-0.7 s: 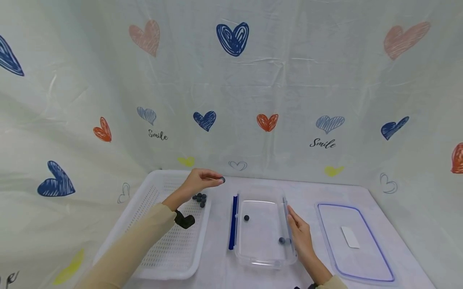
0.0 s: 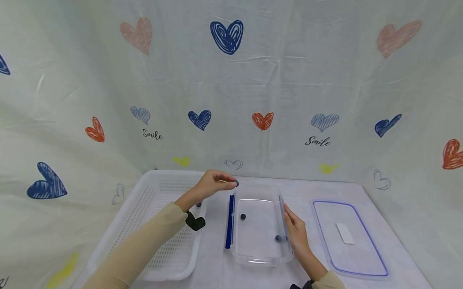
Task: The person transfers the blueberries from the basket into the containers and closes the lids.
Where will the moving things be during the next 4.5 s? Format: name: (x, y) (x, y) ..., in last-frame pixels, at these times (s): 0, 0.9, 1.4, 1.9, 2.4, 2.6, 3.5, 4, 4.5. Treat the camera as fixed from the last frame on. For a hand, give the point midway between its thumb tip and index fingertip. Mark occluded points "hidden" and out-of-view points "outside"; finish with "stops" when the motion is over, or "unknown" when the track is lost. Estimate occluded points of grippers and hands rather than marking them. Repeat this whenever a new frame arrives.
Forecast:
blueberry: (237, 183) (268, 225) stops
left hand: (233, 185) (242, 189) (223, 176) (201, 172) (189, 178) (188, 180) (187, 187) (186, 191) (188, 196)

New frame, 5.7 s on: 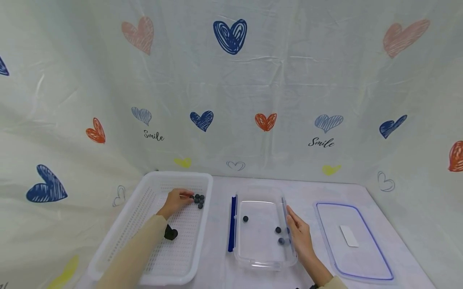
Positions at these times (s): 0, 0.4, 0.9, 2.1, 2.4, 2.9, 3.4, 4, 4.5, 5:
blueberry: (192, 197) (190, 194) (191, 185) (213, 176) (221, 176) (234, 179) (246, 187) (268, 223) stops
left hand: (189, 198) (186, 195) (187, 187) (208, 177) (218, 177) (232, 181) (244, 189) (243, 188) (229, 180) (213, 176)

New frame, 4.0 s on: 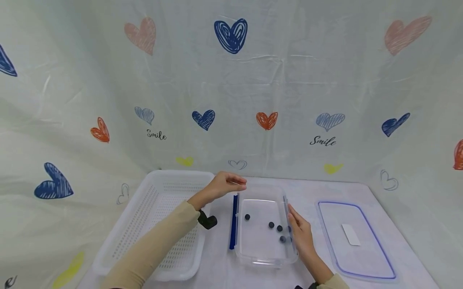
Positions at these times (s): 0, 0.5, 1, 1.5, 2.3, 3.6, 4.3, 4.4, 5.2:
blueberry: (199, 199) (199, 199) (199, 199) (199, 199) (199, 199) (198, 198) (195, 196) (194, 195) (198, 186)
left hand: (244, 186) (230, 178) (215, 175) (202, 181) (194, 193) (195, 200) (190, 197) (190, 196) (193, 187)

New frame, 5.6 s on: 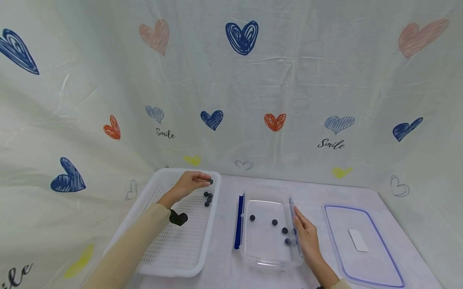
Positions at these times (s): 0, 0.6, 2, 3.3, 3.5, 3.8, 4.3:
blueberry: (211, 181) (227, 179) (256, 193) (285, 236) stops
left hand: (207, 183) (224, 180) (254, 194) (242, 185) (237, 182) (228, 178) (211, 178)

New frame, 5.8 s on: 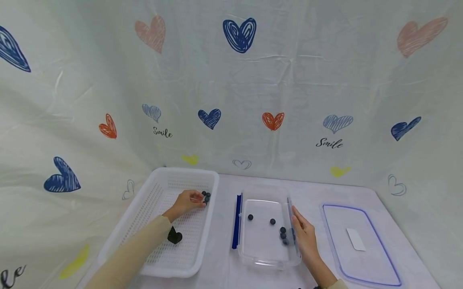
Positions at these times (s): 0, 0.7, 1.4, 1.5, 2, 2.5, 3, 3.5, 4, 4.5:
blueberry: (205, 202) (204, 203) (203, 202) (202, 202) (198, 199) (200, 192) (209, 188) (228, 187) (238, 188) (247, 196)
left hand: (201, 204) (202, 206) (201, 205) (200, 205) (195, 201) (197, 195) (206, 189) (225, 188) (235, 190) (245, 197)

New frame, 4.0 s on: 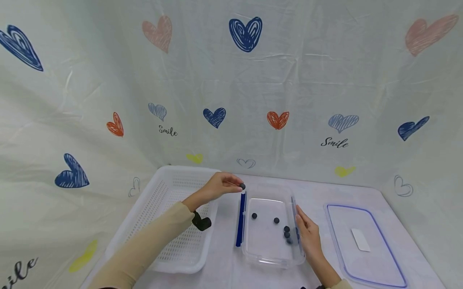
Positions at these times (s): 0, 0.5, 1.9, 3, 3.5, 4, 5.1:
blueberry: (243, 186) (252, 194) (277, 242) stops
left hand: (240, 188) (249, 196) (234, 182) (206, 180) (202, 185) (203, 192) (208, 198)

